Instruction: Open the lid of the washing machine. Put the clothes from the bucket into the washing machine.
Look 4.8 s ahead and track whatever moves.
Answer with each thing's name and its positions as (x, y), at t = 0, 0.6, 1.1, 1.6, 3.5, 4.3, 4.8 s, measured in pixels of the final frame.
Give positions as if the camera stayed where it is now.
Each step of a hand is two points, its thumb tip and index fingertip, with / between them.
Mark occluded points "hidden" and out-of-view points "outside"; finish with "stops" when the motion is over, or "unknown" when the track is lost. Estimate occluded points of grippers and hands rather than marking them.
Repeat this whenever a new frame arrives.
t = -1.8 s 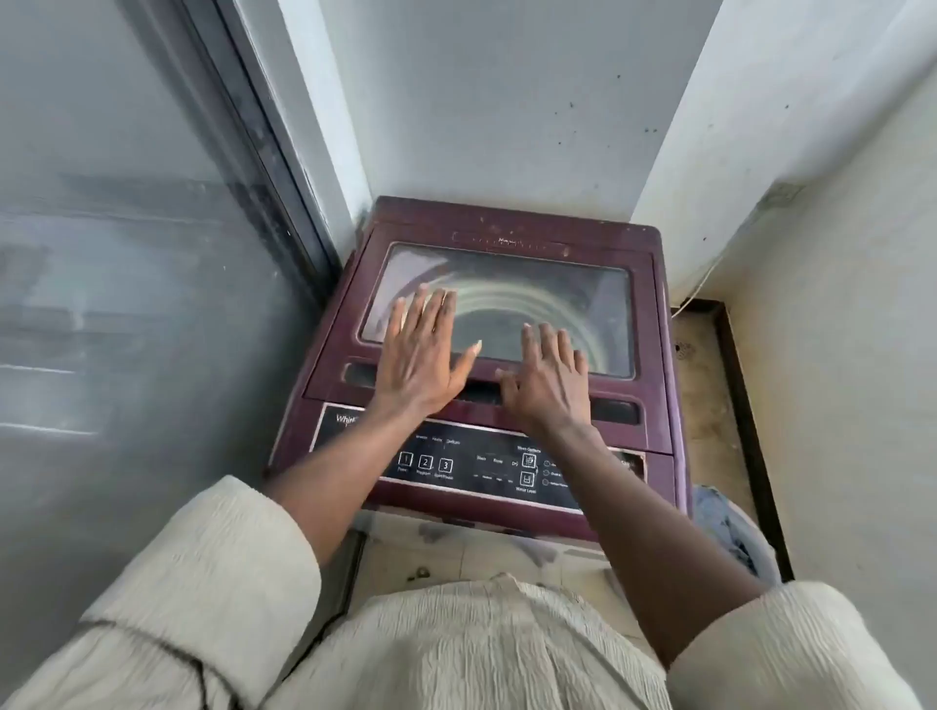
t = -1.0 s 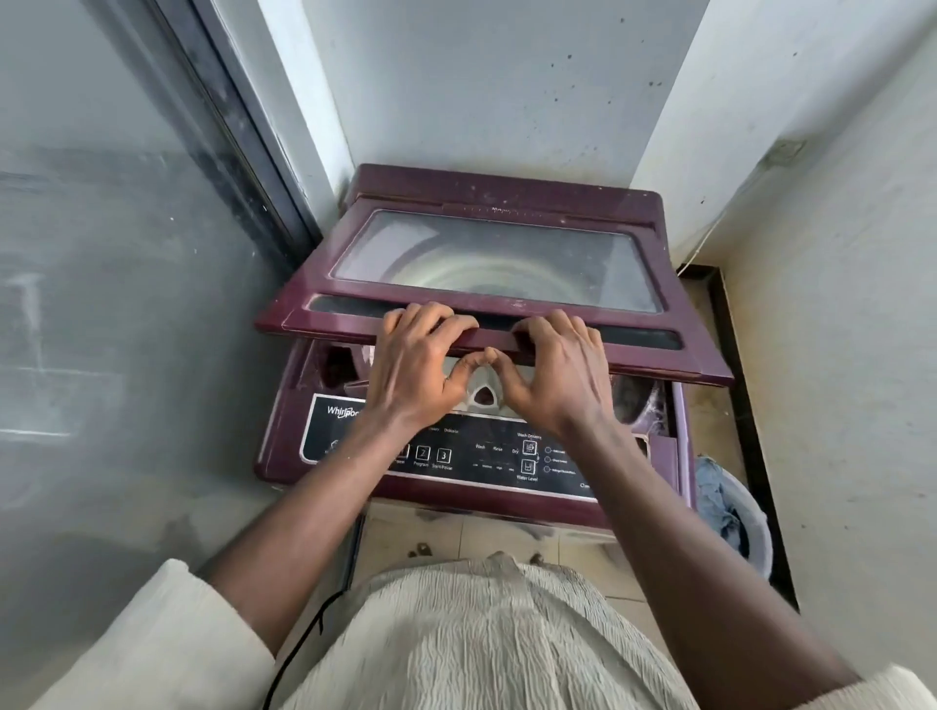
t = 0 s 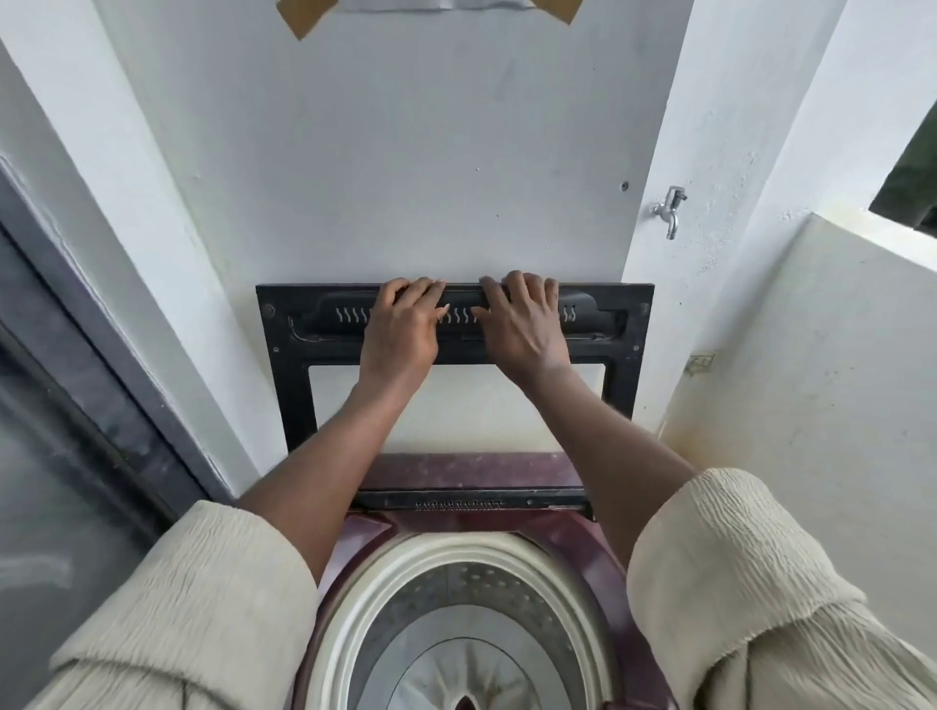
maroon washing machine lid with window: (457, 392) (456, 394) (443, 369) stops
light blue garment: outside outside outside outside hidden outside (565, 584)
left hand: (433, 307)/(434, 283) (448, 332)/(426, 294) (658, 533)/(629, 494) outside unknown
right hand: (485, 307)/(496, 291) (472, 310)/(486, 281) (686, 552)/(721, 508) outside unknown

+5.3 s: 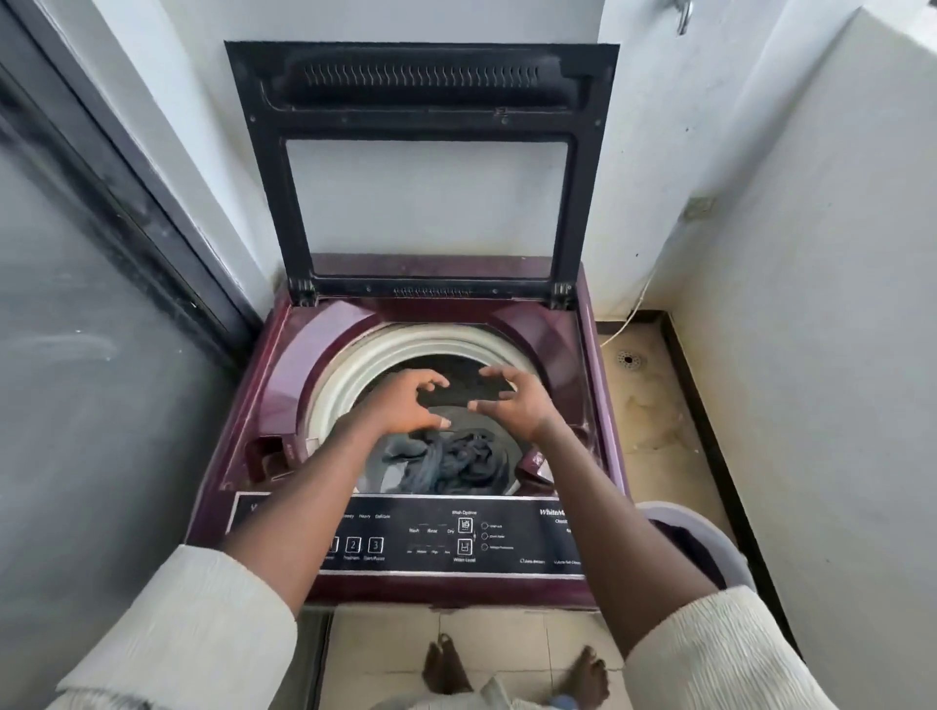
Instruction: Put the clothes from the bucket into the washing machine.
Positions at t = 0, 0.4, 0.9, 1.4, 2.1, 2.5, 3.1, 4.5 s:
black garment with white pockets: (691, 552) (691, 552) (691, 552) (659, 578) (753, 580) (857, 446) (443, 232) (479, 450)
left hand: (451, 428)/(450, 384) (693, 457)/(688, 430) (733, 594)/(703, 556) (667, 597)/(646, 534) (767, 563)/(774, 572) (859, 476)/(863, 448) (399, 292)/(424, 288) (796, 505)/(781, 470)
right hand: (467, 405)/(479, 376) (705, 449)/(714, 454) (755, 584)/(764, 585) (664, 583)/(684, 557) (753, 601)/(781, 587) (911, 498)/(853, 463) (492, 391)/(505, 390) (814, 489)/(816, 505)

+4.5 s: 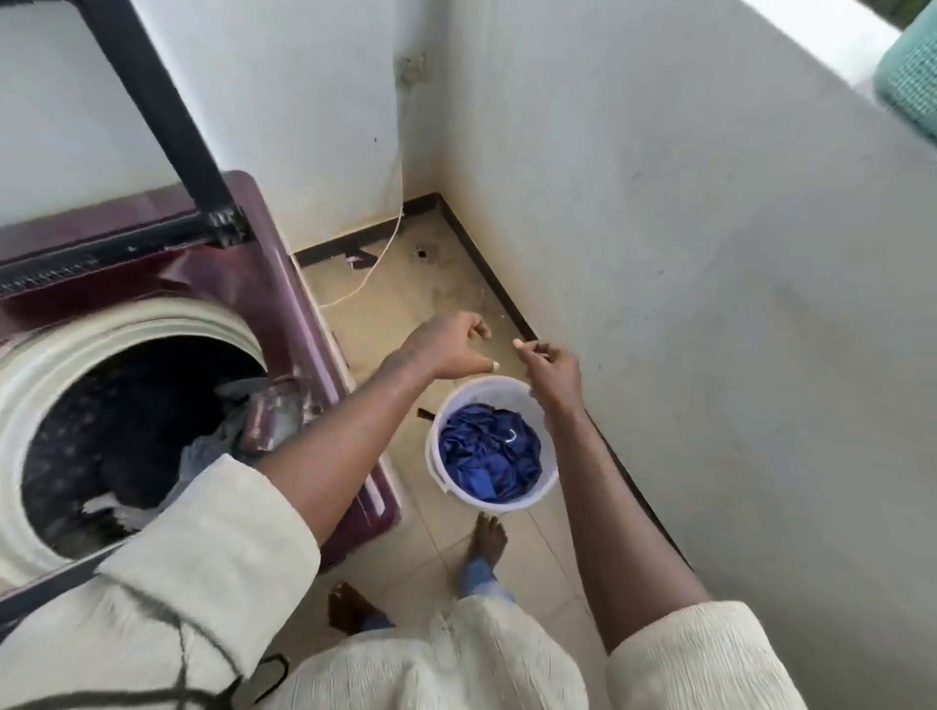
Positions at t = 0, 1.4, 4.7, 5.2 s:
left hand: (499, 365)/(488, 336) (494, 431)/(478, 447) unknown
right hand: (513, 343)/(518, 356) (503, 429)/(522, 445) unknown

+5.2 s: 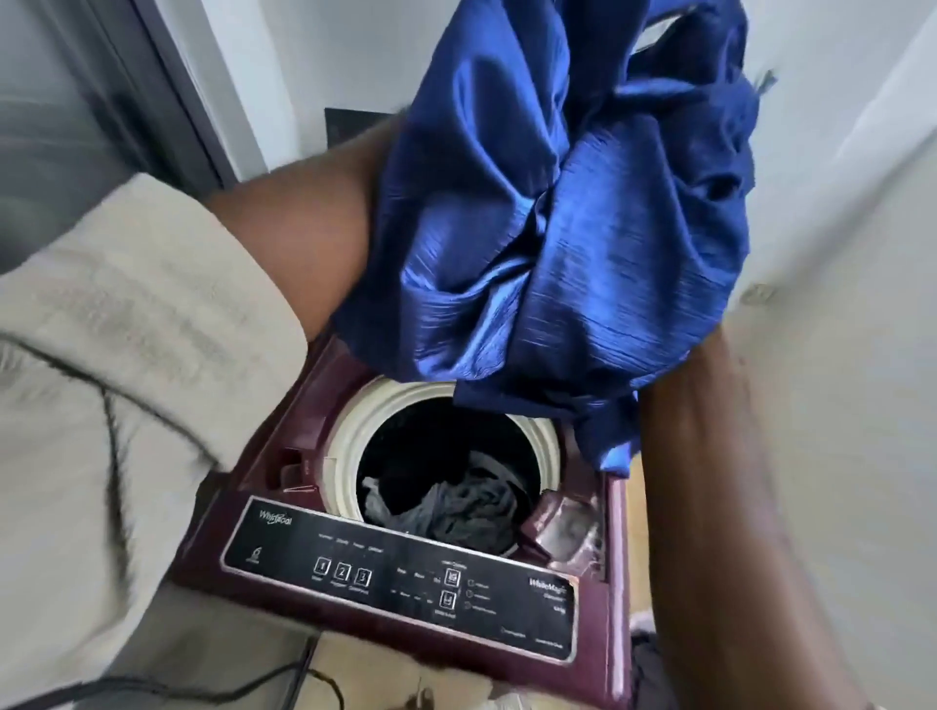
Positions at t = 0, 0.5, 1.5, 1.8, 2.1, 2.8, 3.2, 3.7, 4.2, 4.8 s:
shiny blue curtain with eyelets: hidden (440, 416) (439, 468) (514, 468) stops
dark brown garment: hidden hidden (665, 702) (665, 702) (665, 702) (665, 702) (653, 698) (649, 701) (657, 706) (782, 698)

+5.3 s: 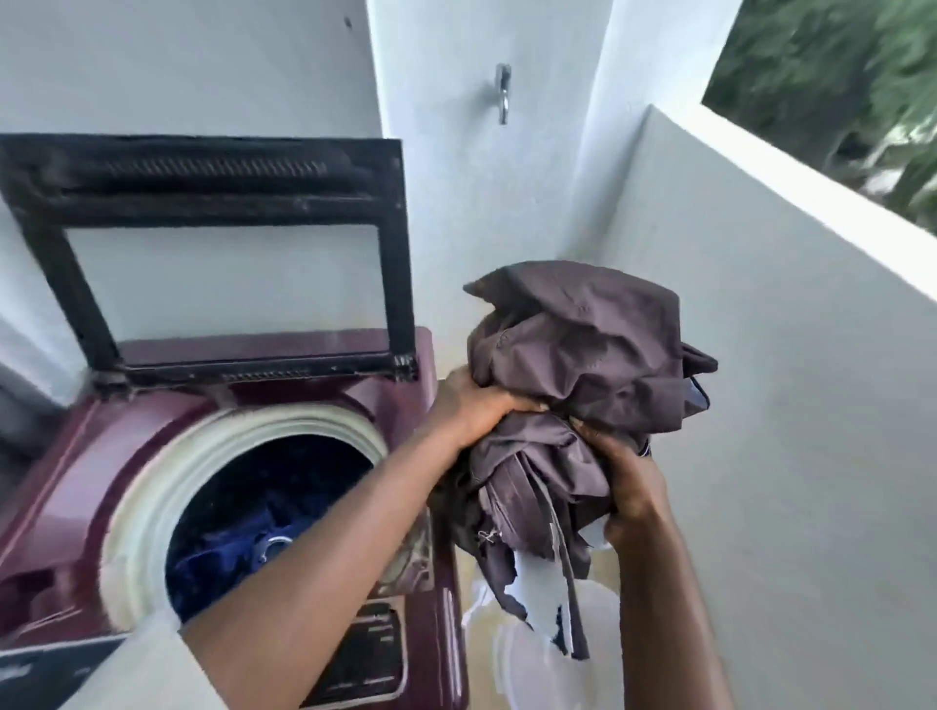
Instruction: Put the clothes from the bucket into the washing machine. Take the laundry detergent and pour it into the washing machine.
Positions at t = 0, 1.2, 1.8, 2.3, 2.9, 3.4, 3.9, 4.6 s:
dark brown garment: (571, 410) (239, 508) (269, 502) (281, 523) (292, 547) (255, 532) (255, 532) hidden
left hand: (547, 408)/(521, 373) (206, 524)/(192, 443) (217, 582)/(264, 495) (241, 582)/(267, 486) (254, 548)/(257, 520) (257, 497)/(255, 463) (218, 447)/(219, 406) (381, 464)/(389, 426)
right hand: (568, 433)/(567, 431) (290, 492)/(345, 448) (253, 593)/(269, 563) (282, 583)/(327, 553) (304, 556)/(326, 521) (285, 497)/(295, 480) (251, 440)/(275, 403) (405, 466)/(424, 437)

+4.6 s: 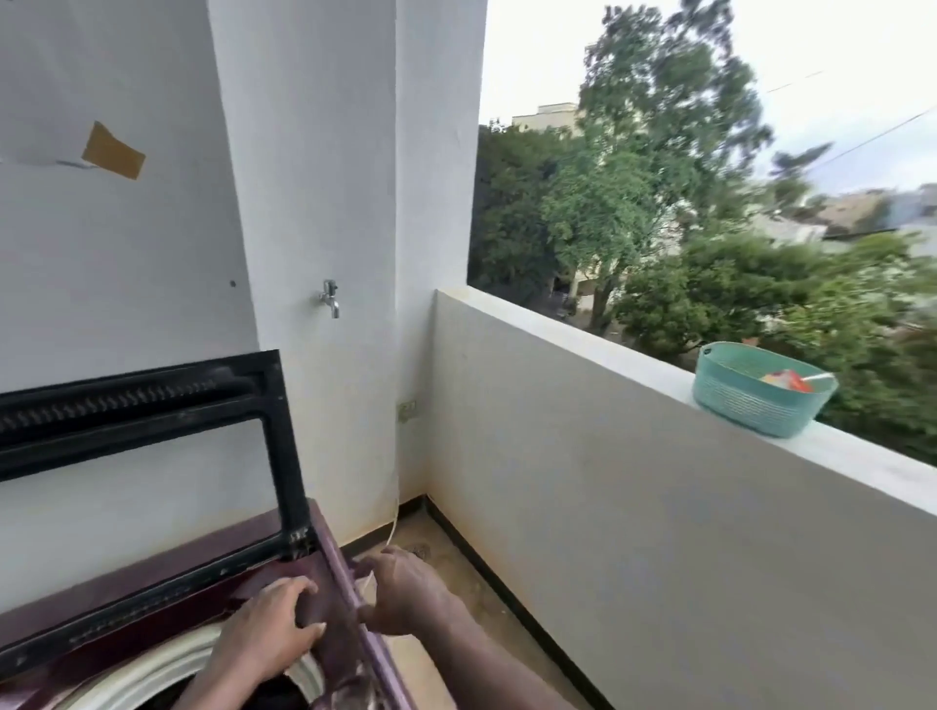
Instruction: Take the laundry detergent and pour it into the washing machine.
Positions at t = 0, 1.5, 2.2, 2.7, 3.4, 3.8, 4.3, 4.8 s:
orange detergent packet: (788, 382) (825, 365) (803, 365) (802, 365) (788, 369) (782, 360) (790, 359) (791, 365)
metal spoon: (817, 378) (854, 357) (832, 366) (840, 338) (804, 345) (812, 342) (813, 350) (820, 352)
left hand: (330, 622)/(325, 586) (782, 372)/(789, 356) (776, 373)/(774, 366) (775, 374)/(777, 361) (771, 384)/(772, 365) (765, 397)/(771, 350) (799, 373)/(773, 361) (792, 369)/(756, 381)
right hand: (361, 604)/(365, 576) (828, 373)/(836, 361) (802, 376)/(819, 376) (818, 347)/(819, 351) (778, 358)/(778, 360) (798, 352)/(793, 352) (804, 362)/(798, 365) (848, 365)/(841, 364)

